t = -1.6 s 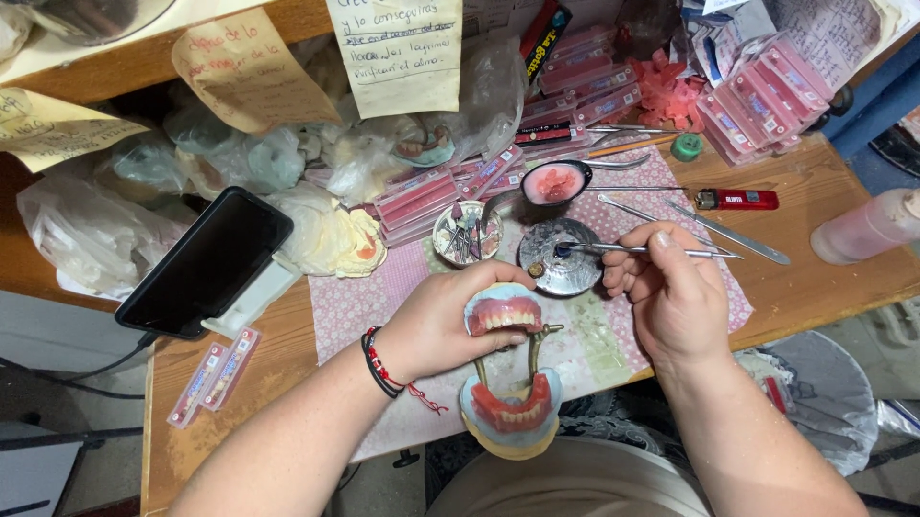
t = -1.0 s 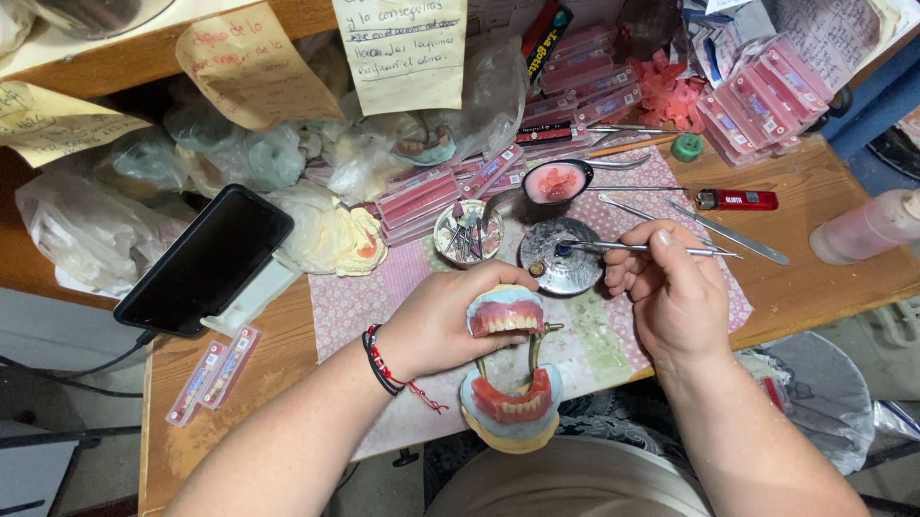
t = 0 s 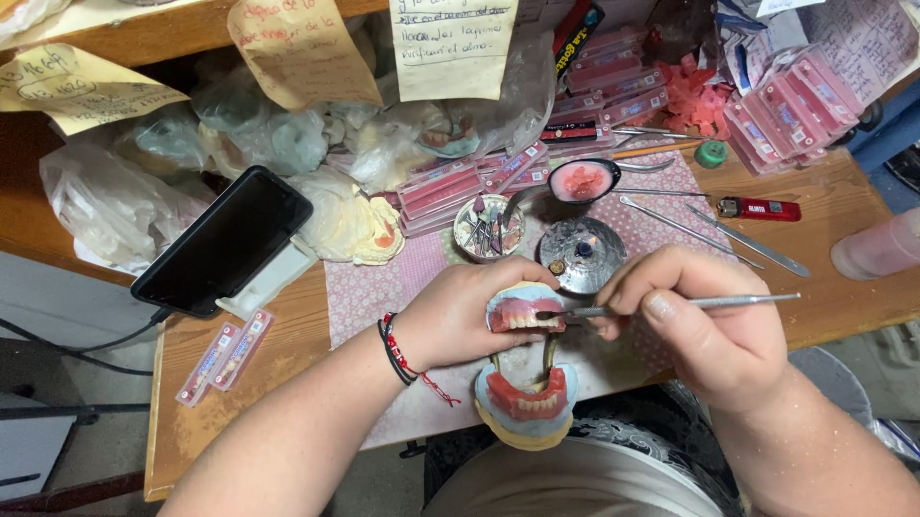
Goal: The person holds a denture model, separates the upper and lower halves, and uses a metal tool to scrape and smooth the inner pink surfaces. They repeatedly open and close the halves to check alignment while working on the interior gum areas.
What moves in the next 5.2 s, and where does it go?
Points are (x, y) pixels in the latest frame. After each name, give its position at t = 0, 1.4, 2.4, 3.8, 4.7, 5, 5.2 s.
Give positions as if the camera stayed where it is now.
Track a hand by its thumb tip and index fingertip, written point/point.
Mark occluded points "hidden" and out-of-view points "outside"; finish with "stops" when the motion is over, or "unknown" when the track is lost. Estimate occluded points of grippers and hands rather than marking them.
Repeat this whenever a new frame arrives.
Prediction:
metal wax carving tool: (668, 306) (622, 290) (623, 293) (675, 198) (679, 216) (659, 234) (654, 235)
left hand: (548, 339)/(553, 287) (540, 333)/(557, 276) (541, 334)/(560, 274) (545, 335)/(540, 283) (537, 339)/(546, 290) (537, 346)/(549, 292) (533, 352)/(550, 292)
right hand: (649, 302)/(622, 314) (645, 276)/(615, 282) (645, 280)/(618, 283) (685, 185)/(664, 184) (693, 204)/(662, 208) (685, 221)/(657, 224) (681, 223)/(655, 227)

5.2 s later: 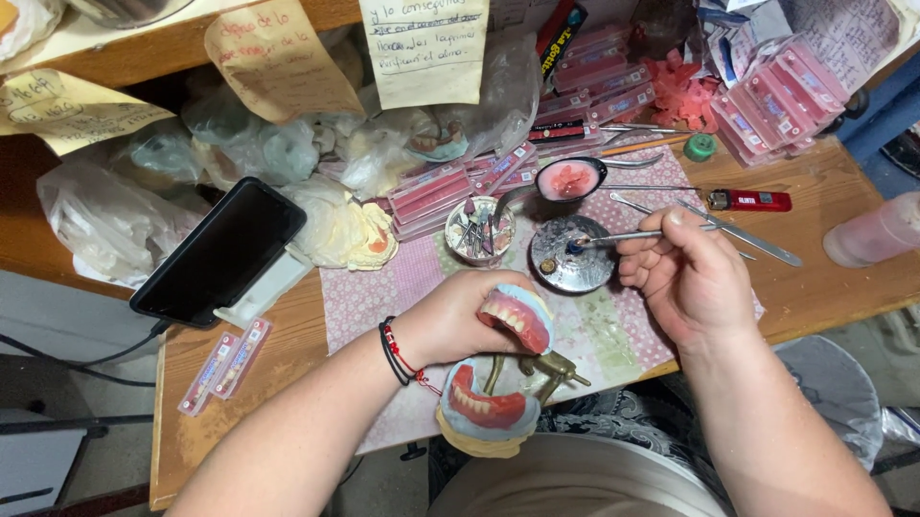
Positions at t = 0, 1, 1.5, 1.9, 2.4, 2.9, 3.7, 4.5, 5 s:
denture model on brass hinged articulator: (503, 369) (500, 373) (500, 371) (502, 371) (501, 372) (501, 372) (506, 373) (522, 375) (523, 332)
metal wax carving tool: (647, 234) (606, 299) (604, 303) (601, 302) (602, 297) (594, 292) (663, 257) (665, 241) (667, 245)
left hand: (529, 356)/(544, 294) (528, 361)/(545, 305) (532, 360)/(548, 305) (530, 359)/(547, 304) (531, 358)/(547, 306) (529, 357)/(544, 304) (532, 357)/(549, 307) (521, 338)/(556, 270) (511, 300)/(513, 247)
right hand: (674, 220)/(648, 225) (625, 291)/(591, 292) (630, 290)/(599, 295) (628, 285)/(601, 293) (631, 282)/(604, 287) (621, 281)/(593, 287) (687, 246)/(654, 246) (675, 227)/(650, 227) (678, 230)/(649, 231)

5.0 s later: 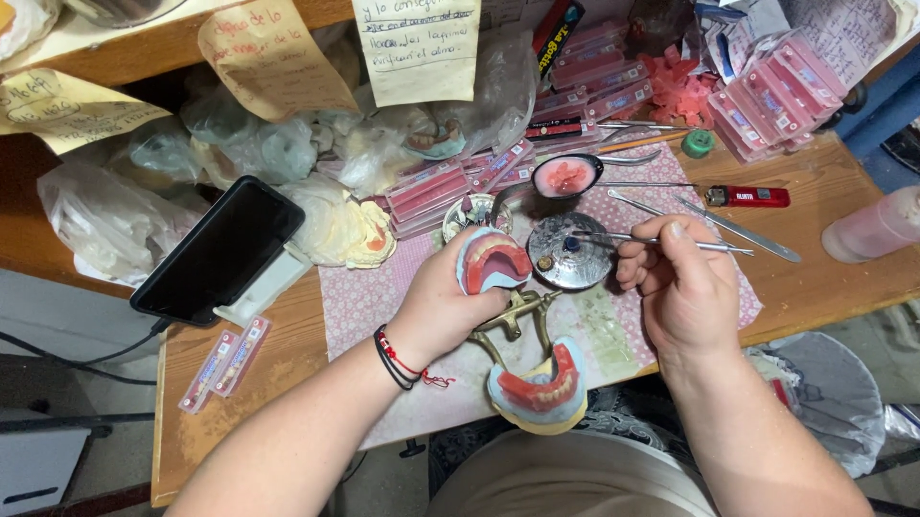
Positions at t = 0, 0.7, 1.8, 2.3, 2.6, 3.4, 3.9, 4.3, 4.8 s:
denture model on brass hinged articulator: (517, 330) (512, 318) (495, 348) (465, 328) (463, 329) (447, 340) stops
metal wax carving tool: (661, 243) (659, 245) (650, 245) (646, 242) (647, 244) (598, 418) (651, 372) (650, 193) (652, 192)
left hand: (505, 298)/(508, 245) (492, 283)/(493, 233) (471, 310)/(445, 273) (436, 299)/(399, 270) (435, 302)/(402, 277) (417, 301)/(397, 299) stops
right hand: (672, 227)/(644, 229) (671, 231)/(645, 230) (660, 228)/(631, 231) (658, 226)/(628, 230) (655, 228)/(628, 232) (604, 439)/(571, 400) (639, 363)/(620, 367) (654, 174)/(633, 181) (656, 174)/(630, 178)

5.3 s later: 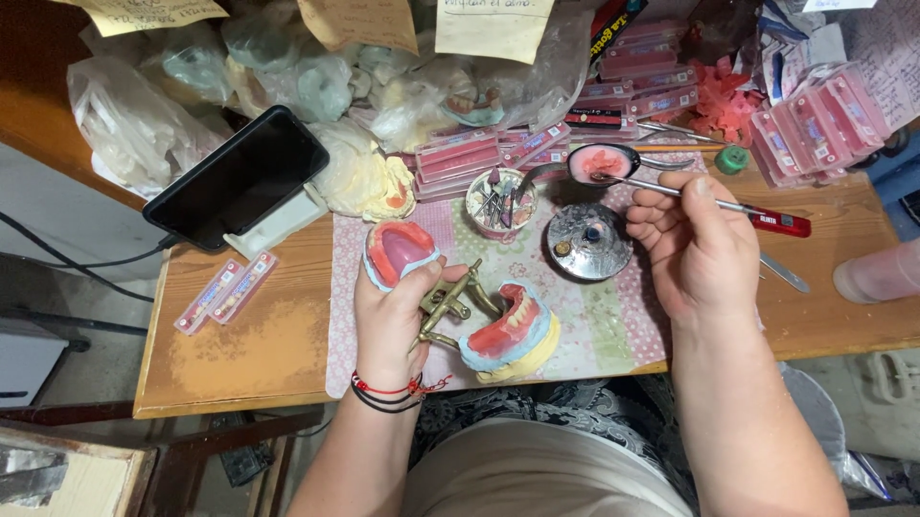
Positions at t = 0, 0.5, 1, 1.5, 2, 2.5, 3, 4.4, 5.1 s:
metal wax carving tool: (687, 195) (675, 229) (621, 317) (612, 330) (607, 311) (597, 313) (610, 304) (697, 201) (628, 306)
left hand: (436, 263)/(418, 259) (436, 262)/(417, 252) (436, 264)/(406, 244) (436, 266)/(408, 245) (438, 267)/(409, 244) (439, 266)/(412, 242) (442, 267)/(417, 243) (442, 261)/(429, 255) (442, 265)/(417, 240)
right hand: (696, 178)/(666, 179) (694, 212)/(663, 214) (641, 316)/(607, 312) (629, 336)/(592, 331) (628, 305)/(598, 308) (616, 305)/(587, 310) (634, 296)/(599, 298) (709, 187)/(677, 186) (649, 297)/(615, 298)

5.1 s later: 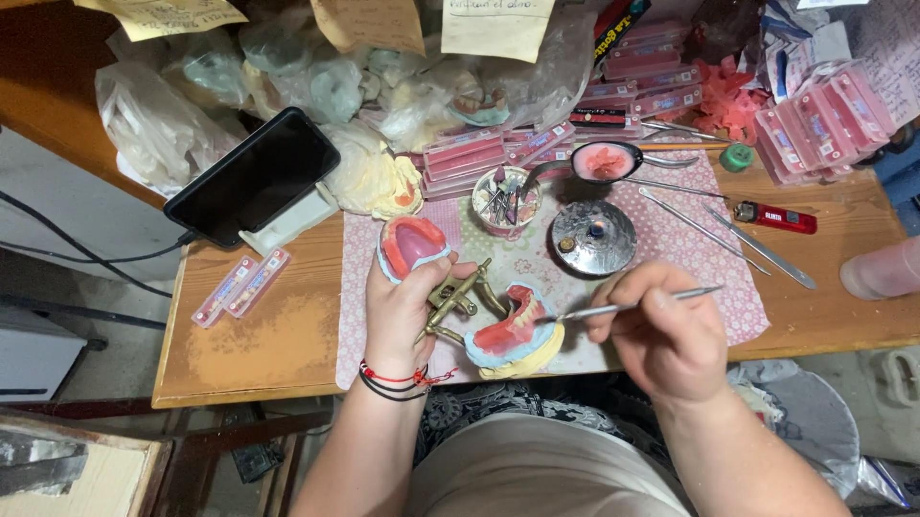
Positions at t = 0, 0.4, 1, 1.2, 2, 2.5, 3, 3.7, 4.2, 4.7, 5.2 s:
denture model on brass hinged articulator: (467, 299) (467, 302) (467, 303) (467, 303) (468, 302) (468, 303) (467, 304) (466, 305) (464, 308) (462, 307) (351, 287)
metal wax carving tool: (630, 304) (619, 320) (625, 319) (620, 333) (649, 334) (641, 354) (649, 354) (743, 241) (714, 208) (704, 251) (683, 268)
left hand: (447, 265)/(423, 241) (446, 266)/(422, 243) (446, 267)/(421, 245) (447, 267)/(421, 244) (447, 268)/(421, 245) (447, 269)/(432, 250) (447, 267)/(433, 254) (444, 267)/(428, 253) (446, 270)/(433, 257) (443, 265)/(433, 259) (325, 252)/(306, 239)
right hand: (649, 295)/(617, 296) (639, 314)/(604, 316) (642, 316)/(606, 316) (637, 330)/(600, 334) (656, 332)/(619, 332) (643, 353)/(612, 348) (656, 355)/(621, 348) (732, 227)/(708, 228) (704, 196)/(689, 196) (694, 283)/(689, 243) (625, 285)/(625, 272)

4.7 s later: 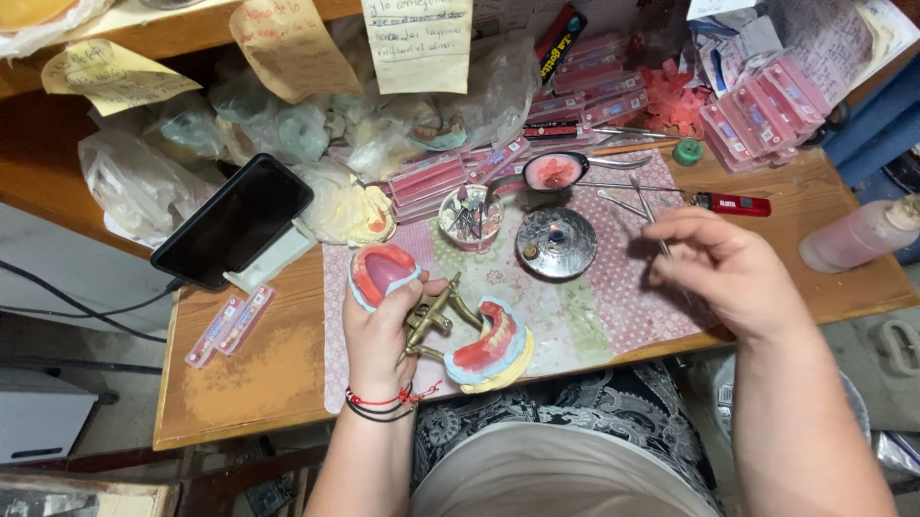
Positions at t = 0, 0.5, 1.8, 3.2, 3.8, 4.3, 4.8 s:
denture model on brass hinged articulator: (438, 319) (329, 311) (434, 331) (437, 334) (436, 333) (426, 296) (424, 285)
metal wax carving tool: (660, 240) (643, 253) (637, 244) stops
left hand: (416, 280)/(407, 275) (300, 280)/(282, 270) (426, 308)/(446, 260) (412, 322)/(437, 272) (422, 298)/(439, 267) (431, 263)/(406, 216) (398, 361)/(396, 349)
right hand: (658, 271)/(648, 233) (589, 280)/(588, 268) (445, 405)/(447, 263) (455, 404)/(450, 268) (456, 401)/(453, 263) (457, 365)/(447, 293) (459, 367)/(444, 298)

